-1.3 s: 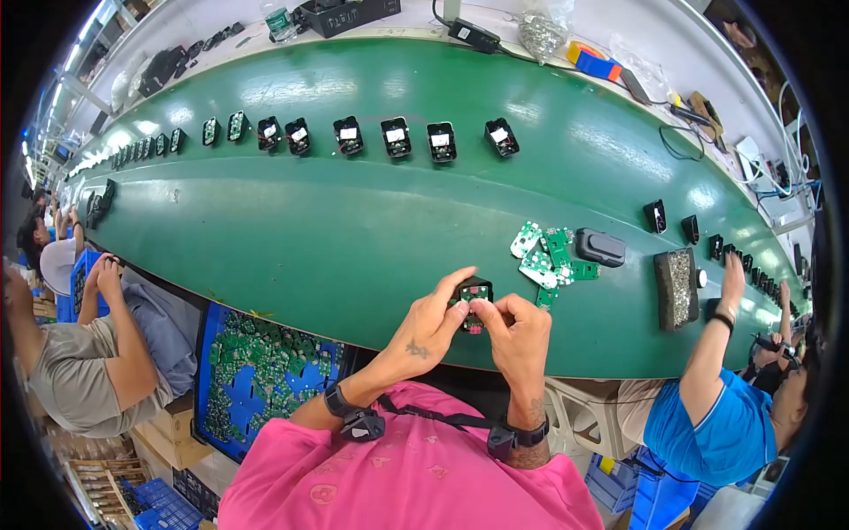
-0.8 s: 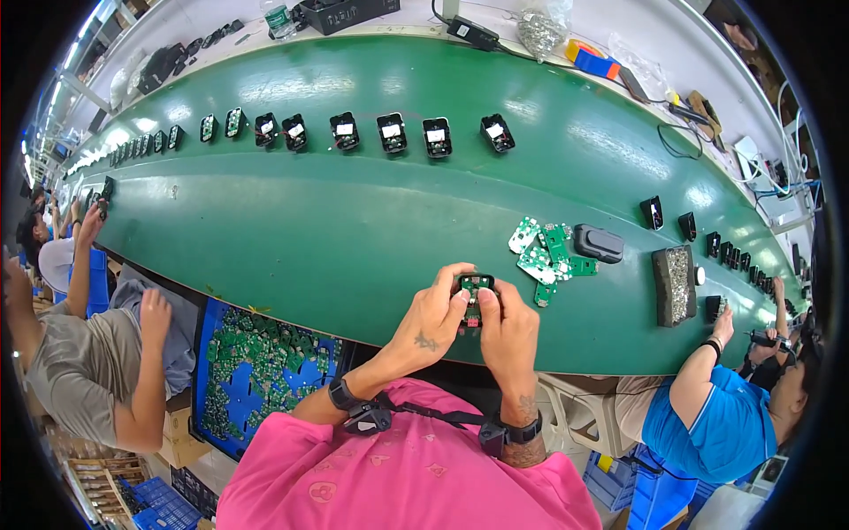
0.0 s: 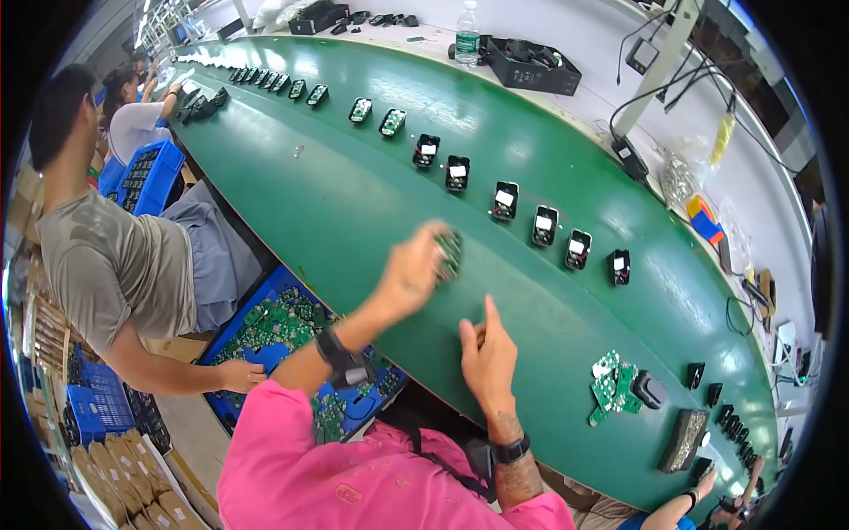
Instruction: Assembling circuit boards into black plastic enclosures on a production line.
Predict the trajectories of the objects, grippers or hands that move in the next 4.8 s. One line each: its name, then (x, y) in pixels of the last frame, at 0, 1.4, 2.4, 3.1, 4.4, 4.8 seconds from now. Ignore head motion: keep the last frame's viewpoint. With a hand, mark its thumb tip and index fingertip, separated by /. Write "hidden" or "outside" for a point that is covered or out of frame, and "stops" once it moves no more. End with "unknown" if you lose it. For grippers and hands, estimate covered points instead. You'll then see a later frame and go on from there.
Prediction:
black enclosure with circuit board: (446, 254) (338, 112) stops
black plastic enclosure: (456, 174) (461, 185) (555, 389) (555, 389) (547, 389) (546, 391)
green circuit board: hidden hidden (540, 420) (534, 400) (536, 408) (537, 396)
left hand: (437, 248)/(445, 229) (460, 207)/(455, 165) (535, 430)/(543, 417) (498, 388)/(502, 380) (523, 392)/(542, 384) (529, 393)/(538, 387)
right hand: (472, 324)/(485, 302) (534, 373)/(544, 369) (550, 430)/(547, 425) (546, 408)/(548, 408) (557, 407)/(549, 413) (556, 399)/(547, 406)

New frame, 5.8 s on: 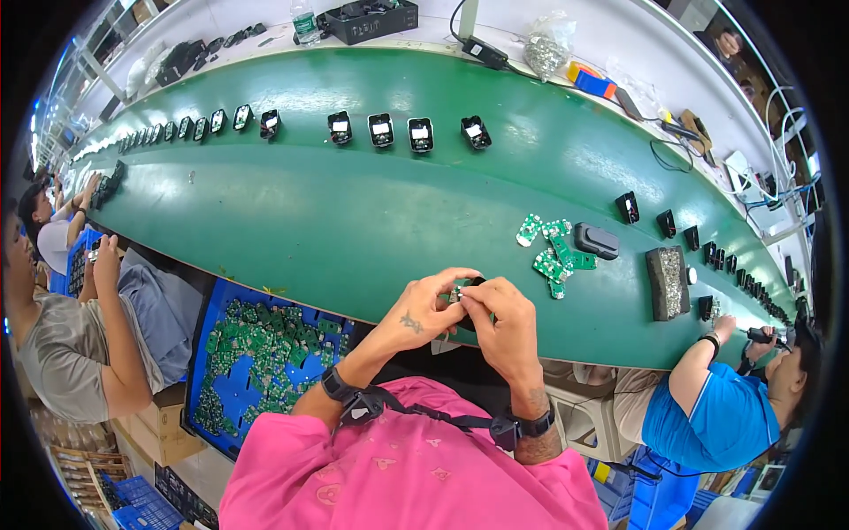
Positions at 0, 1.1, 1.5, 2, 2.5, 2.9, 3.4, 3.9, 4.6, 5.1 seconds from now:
black plastic enclosure: (470, 294) (487, 267) (488, 266) (486, 276) (466, 311) (449, 326) (450, 305) (459, 293) (481, 299) (479, 302)
green circuit board: (459, 291) (485, 285) (488, 286) (480, 301) (465, 333) (447, 347) (452, 318) (456, 302) (482, 310) (479, 300)
left hand: (467, 303)/(476, 278) (473, 297)/(478, 247) (475, 297)/(478, 246) (470, 308)/(481, 257) (465, 333)/(473, 286) (454, 346)/(463, 299) (457, 326)/(458, 280) (471, 315)/(471, 270) (462, 322)/(485, 281) (468, 300)/(473, 278)
right hand: (471, 300)/(469, 289) (496, 296)/(501, 297) (497, 301)/(501, 304) (497, 308)/(501, 313) (485, 335)/(489, 335) (473, 347)/(476, 343) (488, 316)/(495, 318) (481, 311)/(483, 314) (488, 306)/(495, 313) (487, 298)/(492, 287)

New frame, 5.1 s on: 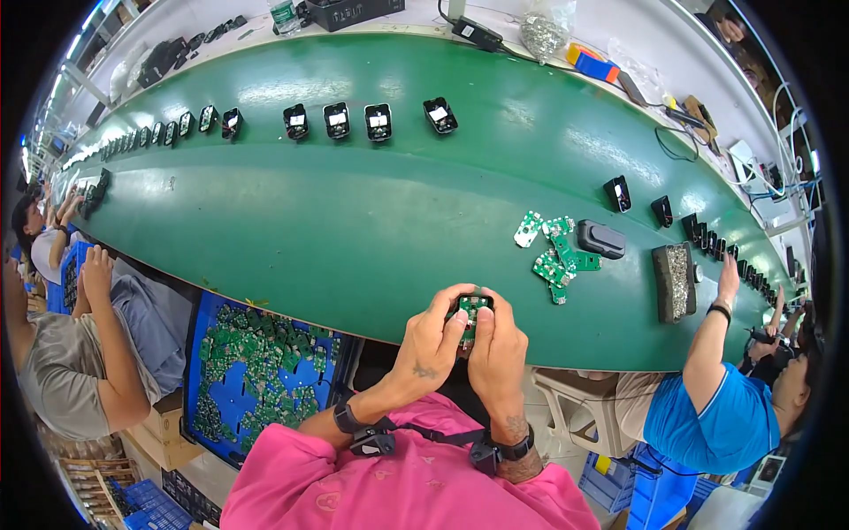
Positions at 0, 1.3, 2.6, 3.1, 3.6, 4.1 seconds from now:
black plastic enclosure: (472, 318) (246, 134) (245, 122) stops
black plastic enclosure: (296, 121) (296, 121) (296, 121) (296, 121) (296, 121) (437, 261)
green circuit board: (472, 317) (246, 134) (245, 121) stops
green circuit board: hidden hidden (487, 293) (411, 321) (426, 279) (428, 269)
left hand: (461, 311)/(466, 285) (240, 132)/(240, 124) (419, 292)/(404, 240) (392, 325)/(401, 322) (367, 307)/(372, 294) (427, 285)/(433, 244)
right hand: (482, 308)/(488, 295) (378, 295)/(378, 277) (486, 303)/(492, 284) (420, 322)/(424, 313) (432, 285)/(439, 284) (443, 275)/(451, 277)

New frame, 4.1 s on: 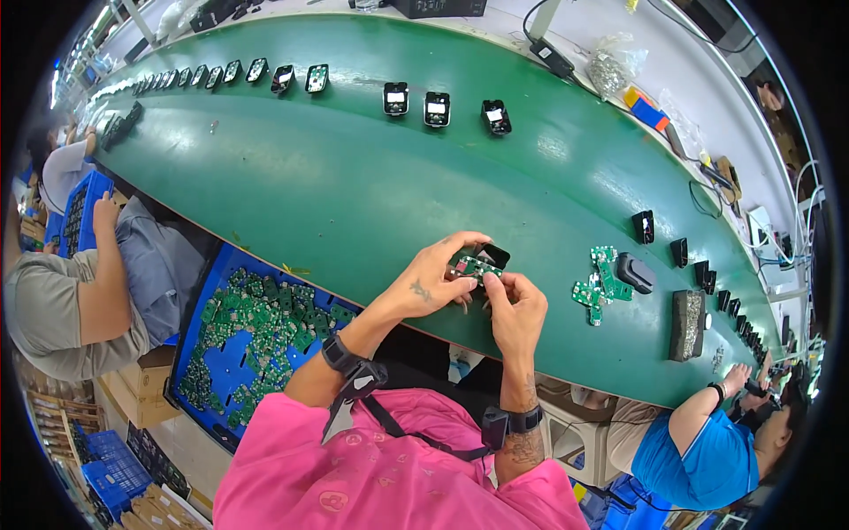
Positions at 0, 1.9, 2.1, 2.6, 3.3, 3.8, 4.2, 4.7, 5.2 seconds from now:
black plastic enclosure: (486, 261) (522, 313) (524, 293) (532, 300) (525, 307) (500, 332) (520, 353) (535, 378) (517, 374)
green circuit board: (475, 268) (512, 315) (524, 312) (531, 320) (525, 323) (498, 344) (527, 366) (526, 388) (515, 375)
left hand: (473, 283)/(487, 243) (502, 316)/(511, 284) (496, 309)/(502, 271) (490, 314)/(514, 281) (494, 320)/(517, 286) (491, 340)/(503, 290) (497, 350)/(517, 310) (495, 360)/(522, 325) (490, 363)/(506, 323)
right hand: (488, 276)/(494, 281) (513, 309)/(516, 309) (520, 320)/(524, 319) (518, 324)/(522, 324) (510, 322)/(513, 320) (498, 343)/(505, 343) (530, 346)/(522, 360) (518, 358)/(521, 363) (512, 352)/(520, 363)

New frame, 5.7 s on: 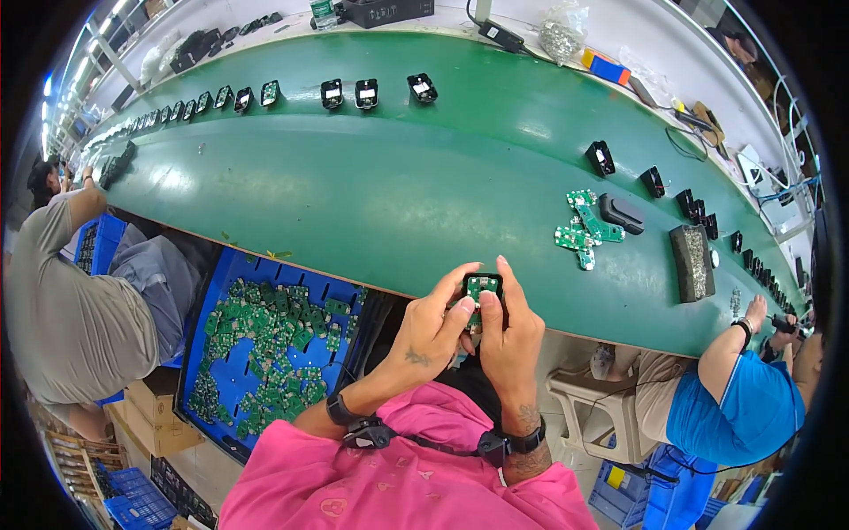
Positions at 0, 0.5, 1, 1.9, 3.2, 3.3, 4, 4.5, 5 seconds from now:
black plastic enclosure: (482, 299) (483, 298) (489, 297) (309, 151) (281, 83) stops
black plastic enclosure: (243, 99) (243, 99) (243, 99) (243, 99) (233, 112) (233, 113) (443, 227) stops
green circuit board: (482, 299) (483, 297) (488, 295) (309, 149) (280, 81) stops
green circuit board: hidden hidden hidden hidden hidden hidden (569, 249) (456, 271) (445, 214)
left hand: (466, 302)/(475, 268) (471, 296)/(476, 271) (474, 295)/(481, 273) (308, 154)/(315, 154) (237, 106)/(233, 105) (253, 112)/(251, 103) (451, 277)/(440, 220) (436, 273)/(446, 277) (404, 247)/(414, 241)
right hand: (485, 295)/(498, 265) (489, 293)/(495, 267) (496, 293)/(500, 268) (429, 267)/(437, 244) (430, 287)/(432, 274) (428, 281)/(431, 270) (567, 280)/(577, 262) (444, 295)/(439, 298) (461, 226)/(464, 241)

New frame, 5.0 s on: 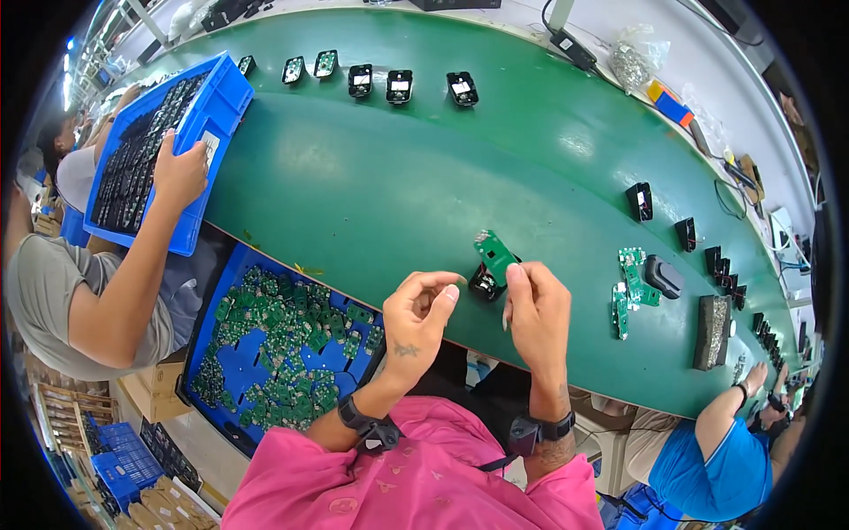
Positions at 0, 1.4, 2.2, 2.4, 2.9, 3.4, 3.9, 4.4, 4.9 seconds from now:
black plastic enclosure: (491, 278) (491, 278) (500, 283) (503, 283) (498, 275) (502, 263) (510, 276) (502, 278) (516, 296)
green circuit board: (496, 256) (485, 265) (521, 266) (526, 267) (502, 267) (487, 269) (495, 278) (497, 296) (507, 318)
left hand: (450, 287)/(460, 280) (427, 235)/(443, 237) (497, 287)/(492, 263) (497, 284)/(494, 261) (494, 282)/(494, 273) (474, 272)/(476, 234) (495, 290)/(507, 248) (493, 310)/(491, 256) (495, 325)/(501, 277)
right hand: (511, 273)/(510, 286) (501, 285)/(508, 266) (527, 294)/(536, 274) (533, 292)/(540, 276) (510, 292)/(517, 271) (500, 293)/(511, 275) (515, 290)/(521, 274) (514, 313)/(515, 315) (519, 332)/(521, 332)

